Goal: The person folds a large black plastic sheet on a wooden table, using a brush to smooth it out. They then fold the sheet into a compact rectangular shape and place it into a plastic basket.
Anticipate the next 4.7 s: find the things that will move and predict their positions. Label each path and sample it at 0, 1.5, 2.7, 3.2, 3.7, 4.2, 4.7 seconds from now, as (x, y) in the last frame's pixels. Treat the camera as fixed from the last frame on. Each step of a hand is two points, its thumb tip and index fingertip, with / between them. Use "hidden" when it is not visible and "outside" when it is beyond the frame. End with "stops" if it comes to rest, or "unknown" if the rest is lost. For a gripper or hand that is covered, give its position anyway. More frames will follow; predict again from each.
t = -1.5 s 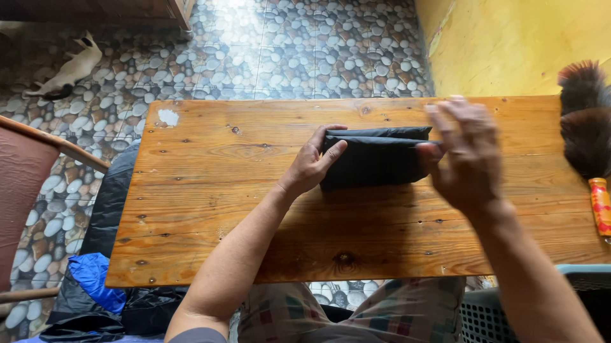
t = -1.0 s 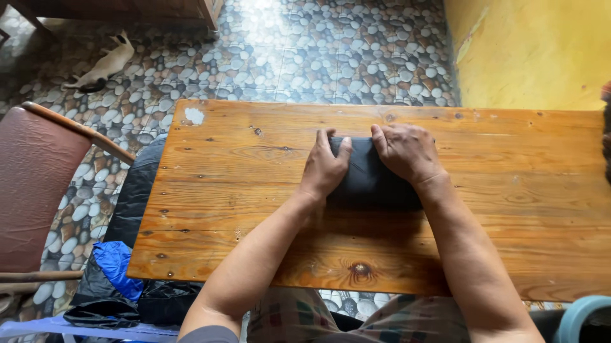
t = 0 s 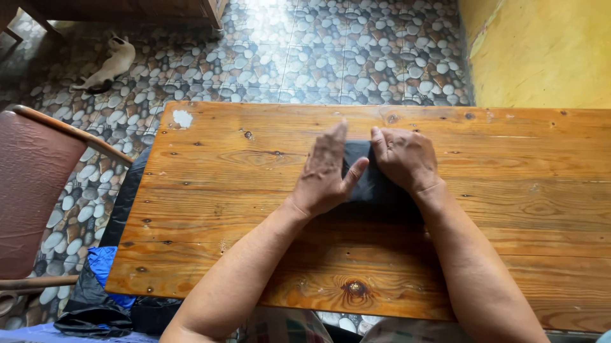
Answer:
folded black plastic sheet: (374, 183) (366, 151) (367, 161) (372, 159) (368, 159) (365, 160) (361, 161)
left hand: (371, 163)/(350, 123) (332, 129)/(326, 126) (337, 144)/(339, 119) (343, 152)/(336, 133) (336, 138)/(330, 130) (338, 141)/(343, 137) (327, 135)/(337, 127)
right hand: (375, 129)/(384, 148) (418, 111)/(412, 136) (394, 140)/(401, 128) (384, 140)/(398, 127) (376, 137)/(389, 125) (379, 137)/(391, 123) (365, 146)/(378, 121)

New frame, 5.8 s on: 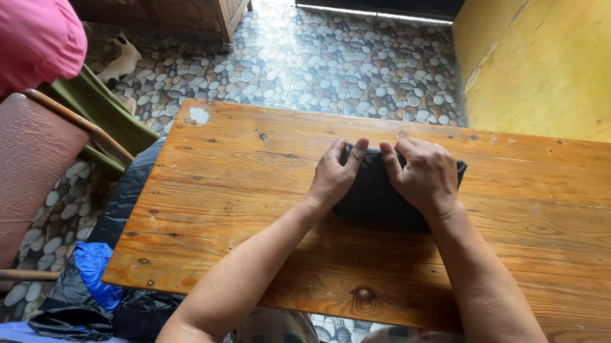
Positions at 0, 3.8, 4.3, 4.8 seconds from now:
folded black plastic sheet: (384, 191) hidden hidden (427, 166)
black Vision pouch with blue zipper: hidden outside (31, 269) (292, 195)
left hand: (365, 140)/(357, 157) outside outside/(5, 268) (295, 224)/(292, 226)

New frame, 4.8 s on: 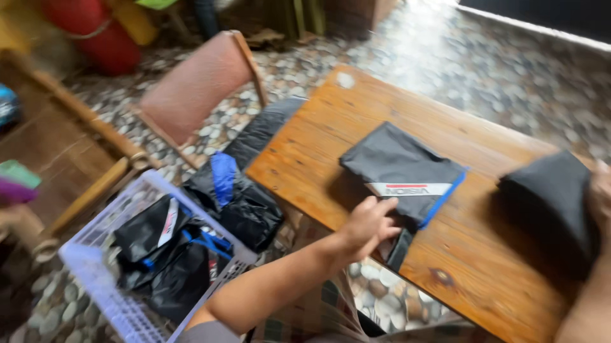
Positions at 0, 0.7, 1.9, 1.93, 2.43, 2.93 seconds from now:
folded black plastic sheet: (552, 210) (557, 206) (502, 189) (515, 194) (562, 238) (581, 250)
black Vision pouch with blue zipper: (403, 173) (426, 199) (414, 197) (418, 197) (411, 190) (410, 183)
left hand: (396, 199)/(391, 199) (378, 200)/(371, 181) (372, 197)/(360, 182) (374, 196)/(360, 179) (502, 220)/(488, 182) (488, 172)/(477, 162)
right hand: (602, 158)/(585, 173) (609, 156)/outside (536, 137)/(531, 187) (554, 144)/(548, 193) outside/(605, 232) (591, 222)/(610, 231)

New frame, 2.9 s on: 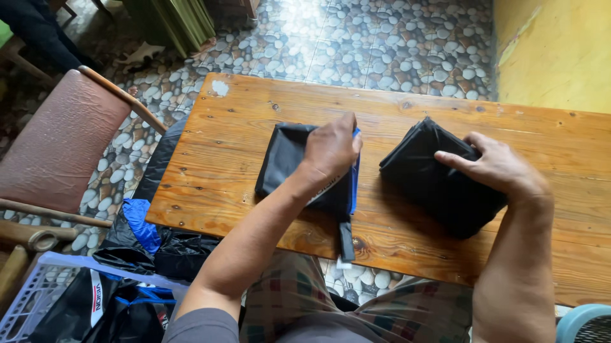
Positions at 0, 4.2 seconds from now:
folded black plastic sheet: (441, 179) (460, 164)
black Vision pouch with blue zipper: (304, 170) (65, 300)
black Vision pouch with blue zipper: (78, 305) (213, 158)
left hand: (361, 137)/(351, 131) (177, 195)/(180, 168)
right hand: (437, 155)/(458, 155) (460, 136)/(465, 146)

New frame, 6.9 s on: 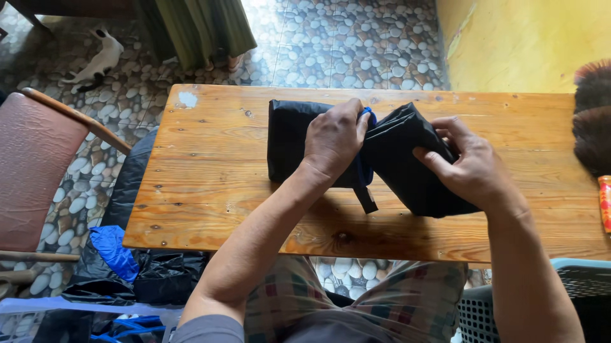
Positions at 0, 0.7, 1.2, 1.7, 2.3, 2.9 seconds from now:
folded black plastic sheet: (416, 164) (392, 174) (385, 173) (399, 161) (377, 158) (379, 166)
black Vision pouch with blue zipper: (304, 141) (298, 110) (295, 117) (353, 65) (396, 80) (386, 132)
left hand: (367, 115)/(358, 120) (359, 121)/(359, 116) (358, 130)/(355, 120) (362, 127)/(331, 104) (372, 141)/(357, 114) (361, 166)/(362, 128)
right hand: (419, 154)/(422, 131) (381, 164)/(376, 130) (372, 159)/(366, 128) (401, 135)/(417, 103) (404, 146)/(417, 122) (395, 163)/(397, 138)

